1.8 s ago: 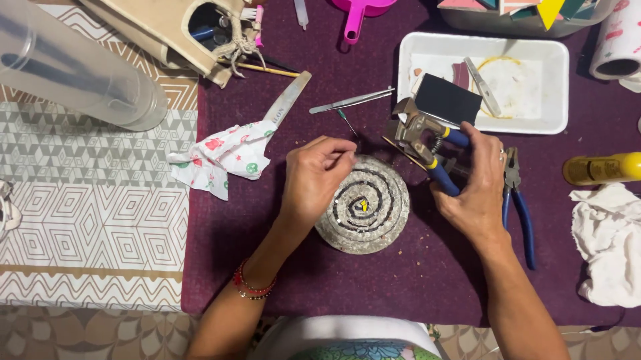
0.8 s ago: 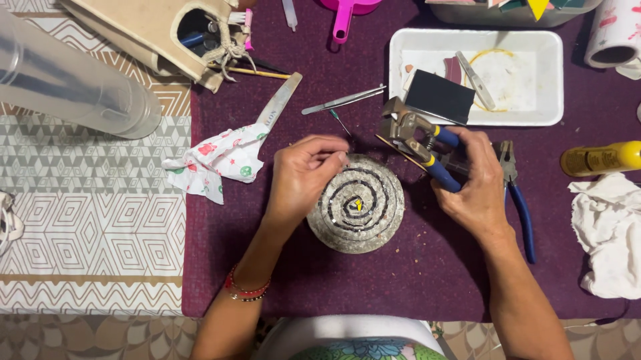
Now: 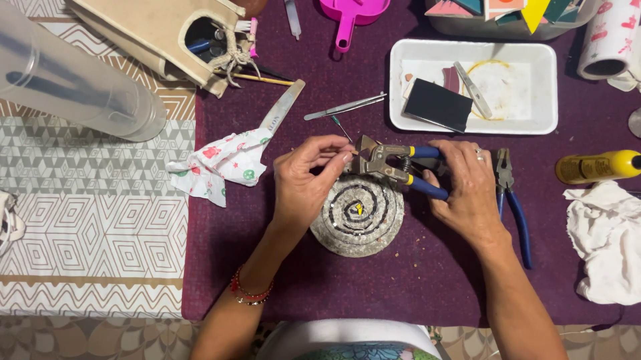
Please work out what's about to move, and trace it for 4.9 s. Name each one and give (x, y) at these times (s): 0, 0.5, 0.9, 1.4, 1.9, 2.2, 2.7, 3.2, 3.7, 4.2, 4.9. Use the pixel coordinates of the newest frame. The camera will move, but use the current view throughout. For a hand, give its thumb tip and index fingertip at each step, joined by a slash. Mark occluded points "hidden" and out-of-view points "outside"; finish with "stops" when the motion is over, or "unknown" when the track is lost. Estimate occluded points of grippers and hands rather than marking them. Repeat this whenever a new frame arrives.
left hand: (346, 155)/(346, 137) (348, 155)/(348, 145) (347, 155)/(350, 148) (346, 155)/(346, 145) (343, 148)/(344, 130) (342, 152)/(345, 138) (345, 153)/(344, 143) (346, 160)/(351, 149) (342, 161)/(349, 155) (343, 162)/(349, 153) (346, 158)/(351, 149)
right hand: (426, 171)/(431, 141) (427, 176)/(427, 145) (426, 176)/(427, 150) (418, 177)/(429, 157) (421, 174)/(432, 164) (415, 173)/(427, 159) (408, 178)/(422, 154) (412, 183)/(422, 148) (412, 181)/(419, 155) (418, 177)/(423, 166) (415, 179)/(421, 154)

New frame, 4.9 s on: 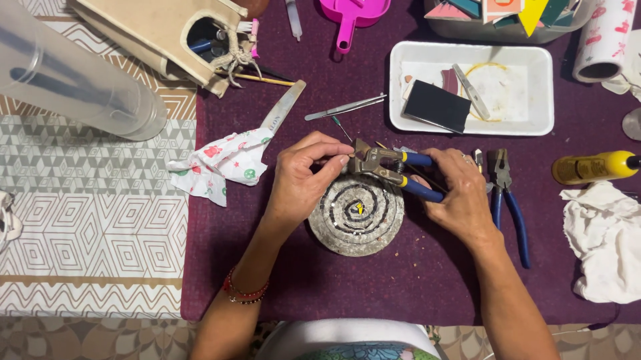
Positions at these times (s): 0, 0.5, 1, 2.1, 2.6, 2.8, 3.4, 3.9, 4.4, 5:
tile nippers with blue and yellow handles: (395, 166) (399, 166) (401, 169) (426, 148) (428, 145) (426, 147) (408, 162) (396, 166) stops
left hand: (348, 157)/(353, 148) (353, 159)/(357, 147) (355, 157)/(362, 149) (337, 145)/(344, 138) (343, 154)/(353, 148) (344, 153)/(353, 147) (341, 150)/(345, 137) (345, 152)/(351, 146) stops
right hand: (415, 179)/(421, 154) (418, 175)/(430, 157) (425, 172)/(434, 155) (447, 182)/(459, 132) (449, 176)/(463, 133) (448, 175)/(460, 135) (435, 184)/(439, 145) (430, 189)/(429, 149) (429, 191)/(427, 149) (429, 185)/(426, 162)

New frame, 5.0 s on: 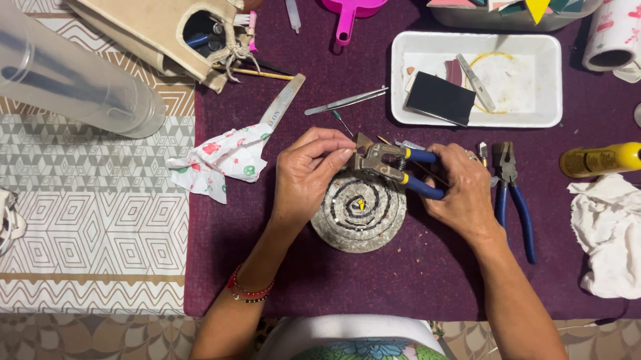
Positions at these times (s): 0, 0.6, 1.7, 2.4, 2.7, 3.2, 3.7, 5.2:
tile nippers with blue and yellow handles: (397, 164) (394, 169) (395, 170) (424, 140) (428, 137) (428, 137) (426, 141) (431, 136)
left hand: (348, 150)/(354, 142) (343, 143)/(367, 130) (346, 147)/(368, 133) (330, 144)/(346, 136) (329, 171)/(363, 151) (331, 176)/(347, 133) (331, 179)/(348, 131) (332, 194)/(339, 187)
right hand: (431, 180)/(428, 156) (428, 182)/(427, 159) (433, 175)/(434, 142) (445, 164)/(463, 124) (432, 156)/(461, 128) (435, 158)/(458, 130) (438, 161)/(457, 135) (471, 170)/(477, 119)

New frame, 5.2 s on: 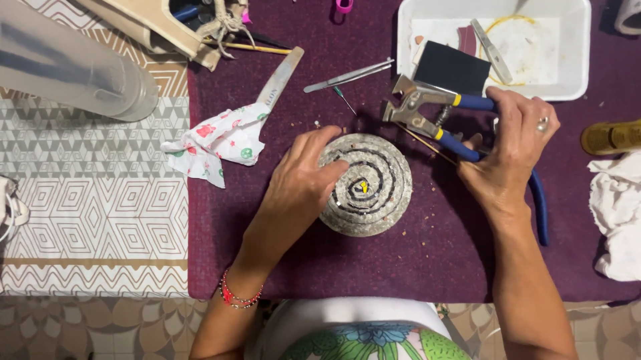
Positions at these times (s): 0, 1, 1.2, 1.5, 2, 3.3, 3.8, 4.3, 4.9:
tile nippers with blue and yellow handles: (439, 112) (526, 98) (520, 99) (510, 99) (501, 96) (555, 85) (555, 73) (582, 75) (468, 56)
black rectangular tile: (452, 68) (452, 68) (452, 68) (452, 68) (452, 68) (452, 68) (455, 80) (455, 20) (369, 79)
left hand: (332, 176)/(340, 169) (367, 185)/(383, 195) (384, 219)/(396, 220) (379, 200)/(383, 204) (343, 145)/(347, 139) (434, 166)/(435, 164) (441, 108)/(469, 54) (455, 7)/outside (360, 90)/(330, 50)
right hand: (482, 148)/(491, 91) (496, 123)/(526, 89) (492, 129)/(519, 90) (486, 138)/(515, 90) (481, 141)/(506, 92) (493, 121)/(499, 120) (501, 121)/(507, 111) (525, 116)/(542, 103) (452, 108)/(505, 51)

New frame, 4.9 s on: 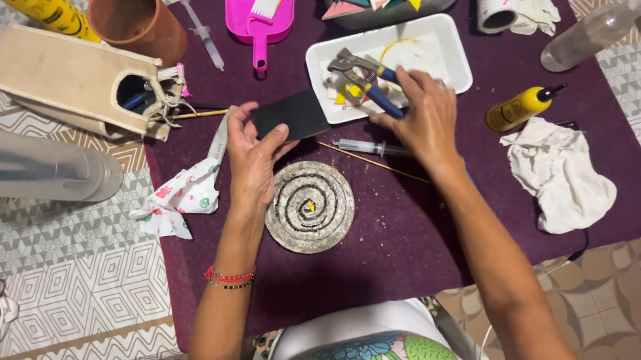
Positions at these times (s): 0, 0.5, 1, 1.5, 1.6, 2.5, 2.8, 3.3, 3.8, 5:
black rectangular tile: (290, 117) (360, 174) (396, 204) (397, 195) (393, 192) (383, 195) (383, 189) (384, 187) (388, 189) (382, 201)
pen-shaped glass cutter: (437, 186) (437, 186) (429, 161) (421, 137) (421, 136) (416, 194) (409, 203) (406, 200) (418, 200) (438, 179)
clear plastic syringe: (375, 148) (375, 148) (381, 131) (381, 141) stops
left hand: (286, 127)/(255, 103) (353, 200)/(337, 149) (396, 223)/(379, 186) (397, 212)/(377, 185) (392, 210)/(372, 183) (374, 241)/(382, 234) (367, 237)/(375, 224) (369, 224)/(374, 195) (395, 187)/(395, 180) (392, 234)/(335, 195)
right hand: (373, 123)/(396, 70) (370, 105)/(378, 70) (404, 145)/(398, 138) (422, 163)/(417, 162) (425, 163)/(422, 162) (407, 209)/(408, 190) (399, 199)/(405, 184) (403, 203)/(392, 192) (403, 194)/(415, 190) (411, 180)/(422, 170)

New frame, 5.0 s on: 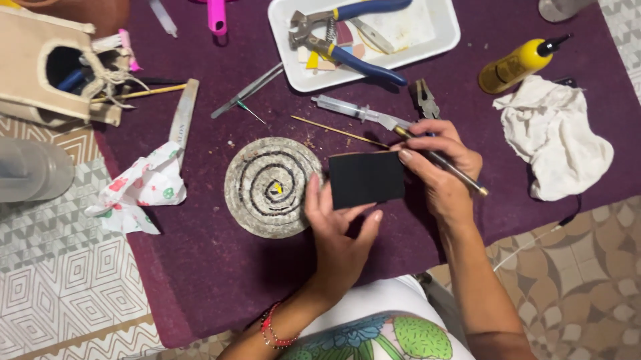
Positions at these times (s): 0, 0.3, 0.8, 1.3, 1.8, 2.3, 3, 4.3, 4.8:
black rectangular tile: (367, 179) (369, 176) (361, 173) (365, 174) (358, 170) stops
pen-shaped glass cutter: (427, 153) (416, 160) (438, 163) (448, 166) (430, 162) (421, 165) (411, 167) (427, 187) (434, 197)
left hand: (379, 214)/(314, 175) (364, 209)/(364, 180) (367, 209)/(356, 180) (373, 213)/(366, 186) (381, 191)/(384, 172) (379, 184)/(379, 170) (365, 192)/(374, 182) (371, 181)/(378, 169) (376, 180)/(379, 167)
right hand: (397, 153)/(409, 141) (387, 145)/(389, 142) (430, 152)/(425, 140) (458, 150)/(450, 151) (464, 150)/(421, 167) (438, 152)/(409, 168) (423, 155)/(396, 171) (445, 164)/(412, 181) (458, 178)/(424, 192)

